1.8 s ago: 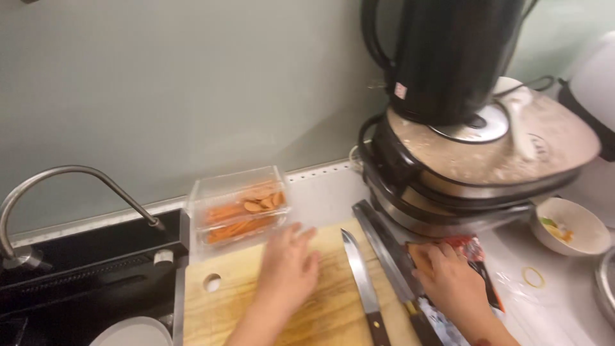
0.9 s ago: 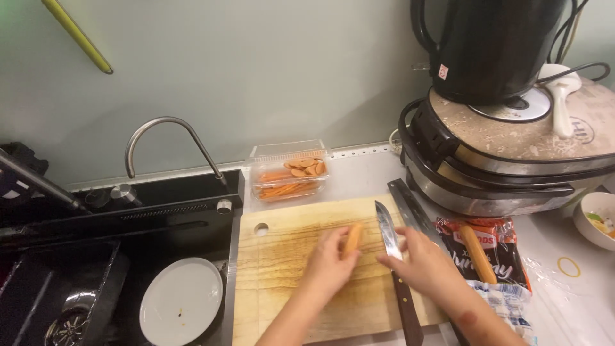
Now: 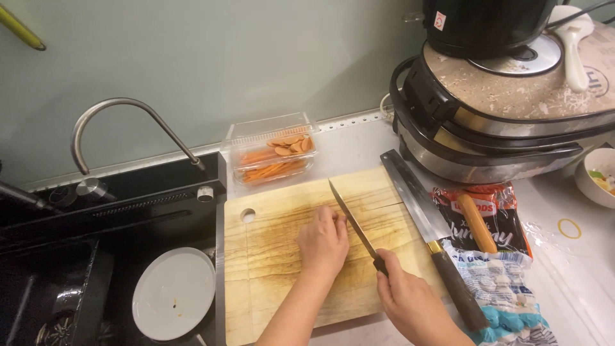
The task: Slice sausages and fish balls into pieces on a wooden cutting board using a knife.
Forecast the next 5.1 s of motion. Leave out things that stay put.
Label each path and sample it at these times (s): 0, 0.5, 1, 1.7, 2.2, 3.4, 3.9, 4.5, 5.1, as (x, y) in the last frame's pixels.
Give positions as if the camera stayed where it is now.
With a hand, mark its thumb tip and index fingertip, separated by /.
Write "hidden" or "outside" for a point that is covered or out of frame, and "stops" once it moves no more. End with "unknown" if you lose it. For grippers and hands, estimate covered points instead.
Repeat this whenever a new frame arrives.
small knife with dark wooden handle: (363, 237) (354, 229) (375, 250) (361, 235) (375, 249) (365, 239) (361, 241) (367, 240) (370, 254)
right hand: (380, 276)/(382, 254) (363, 260)/(377, 267) (385, 286)/(400, 290) (367, 265)/(382, 270) (384, 286)/(400, 290) (376, 279)/(393, 286) (368, 279)/(383, 286) (377, 281)/(394, 286) (381, 294)/(398, 300)

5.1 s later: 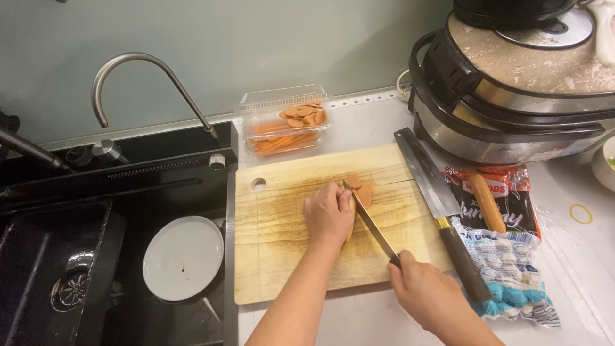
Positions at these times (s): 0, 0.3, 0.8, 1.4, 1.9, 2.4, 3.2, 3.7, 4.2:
small knife with dark wooden handle: (378, 234) (377, 217) (360, 207) (377, 220) (370, 219) (378, 239) (358, 212) (373, 224) (367, 224)
right hand: (391, 265)/(407, 272) (391, 249)/(407, 257) (371, 234)/(384, 247) (391, 252)/(407, 262) (382, 250)/(398, 255) (393, 271)/(407, 280) (367, 241)/(380, 253) (387, 256)/(403, 266) (380, 256)/(396, 264)

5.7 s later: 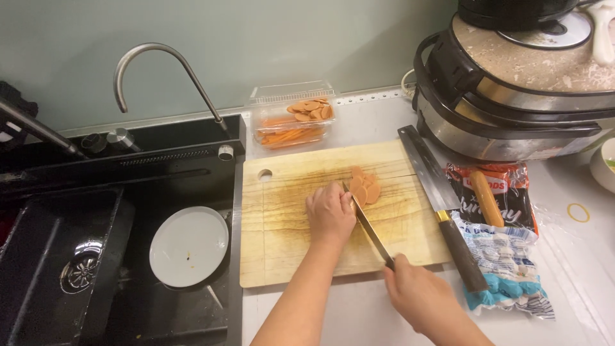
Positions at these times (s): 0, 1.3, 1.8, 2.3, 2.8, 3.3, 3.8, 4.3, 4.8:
small knife with dark wooden handle: (373, 235) (361, 207) (377, 225) (363, 212) (379, 231) (367, 215) (378, 234) (367, 217) (378, 237)
right hand: (387, 265)/(400, 272) (371, 233)/(385, 242) (389, 257)/(406, 265) (373, 237)/(388, 247) (393, 261)/(407, 270) (381, 245)/(396, 252) (393, 264)/(407, 271) (379, 248)/(394, 253) (392, 266)/(407, 274)

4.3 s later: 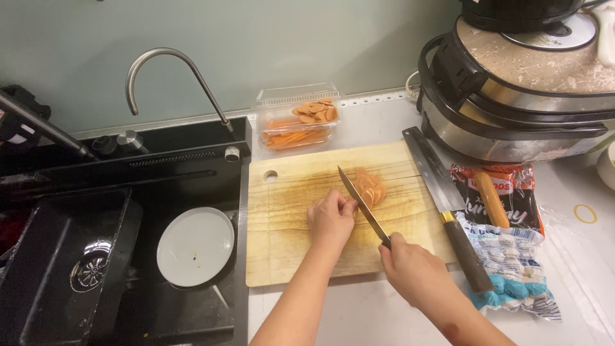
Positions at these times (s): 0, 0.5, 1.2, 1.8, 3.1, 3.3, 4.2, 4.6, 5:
small knife with dark wooden handle: (370, 217) (381, 237) (365, 214) (382, 232) (382, 239) (375, 224) (375, 243) (369, 222) (357, 215)
right hand: (382, 248)/(397, 253) (394, 266)/(410, 274) (378, 244)/(392, 252) (393, 263)/(409, 272) (396, 270)/(412, 276) (390, 258)/(405, 263) (391, 278)/(407, 279) (384, 255)/(401, 260) (373, 244)/(389, 253)

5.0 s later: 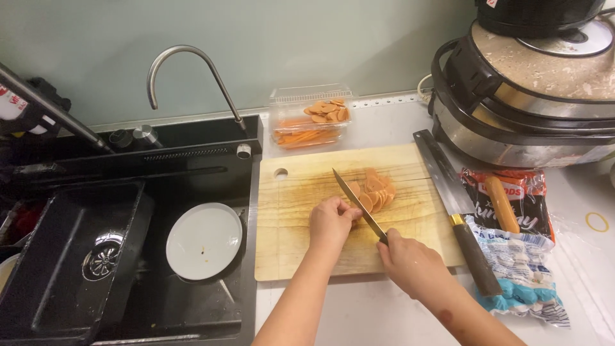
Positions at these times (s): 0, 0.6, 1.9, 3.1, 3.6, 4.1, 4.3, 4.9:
small knife with dark wooden handle: (366, 215) (380, 227) (377, 225) (377, 227) (376, 229) (369, 223) (364, 219) (394, 223)
left hand: (359, 211)/(350, 217) (352, 210)/(350, 216) (354, 211)/(349, 217) (349, 212)/(347, 215) (350, 210)/(350, 218) (349, 213)/(350, 217) (352, 212)/(350, 216) (347, 214)/(342, 201)
right hand: (381, 245)/(397, 254) (394, 258)/(410, 264) (393, 256)/(409, 262) (392, 258)/(407, 265) (390, 258)/(406, 271) (383, 250)/(399, 265) (376, 246)/(390, 260) (412, 259)/(424, 257)

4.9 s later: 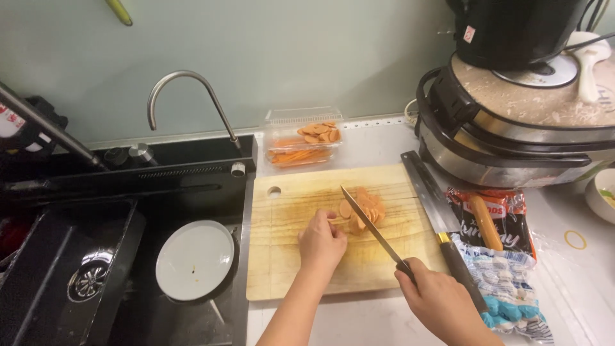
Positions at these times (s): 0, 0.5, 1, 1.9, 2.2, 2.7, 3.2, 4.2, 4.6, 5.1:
small knife with dark wooden handle: (381, 241) (410, 216) (405, 211) (396, 202) stops
orange sausage: (485, 223) (485, 223) (485, 223) hidden hidden hidden hidden (478, 219) (416, 207) (426, 226)
pile of sausage slices: (363, 209) (373, 208) (370, 203) (313, 100) (325, 117) (321, 116) stops
clear plastic clamshell container: (303, 140) (303, 140) (303, 140) (299, 137) (302, 136) (300, 127) (303, 124) (316, 130) stops
left hand: (338, 231)/(332, 218) (395, 233)/(365, 177) (375, 207)/(375, 196) (322, 93)/(317, 92) (319, 108)/(314, 111) (319, 131)/(308, 105) (307, 130)/(298, 110) (456, 235)/(456, 205) (437, 202)/(427, 201) (452, 217)/(435, 207)
right hand: (400, 276)/(411, 274) (418, 250)/(432, 226) unknown

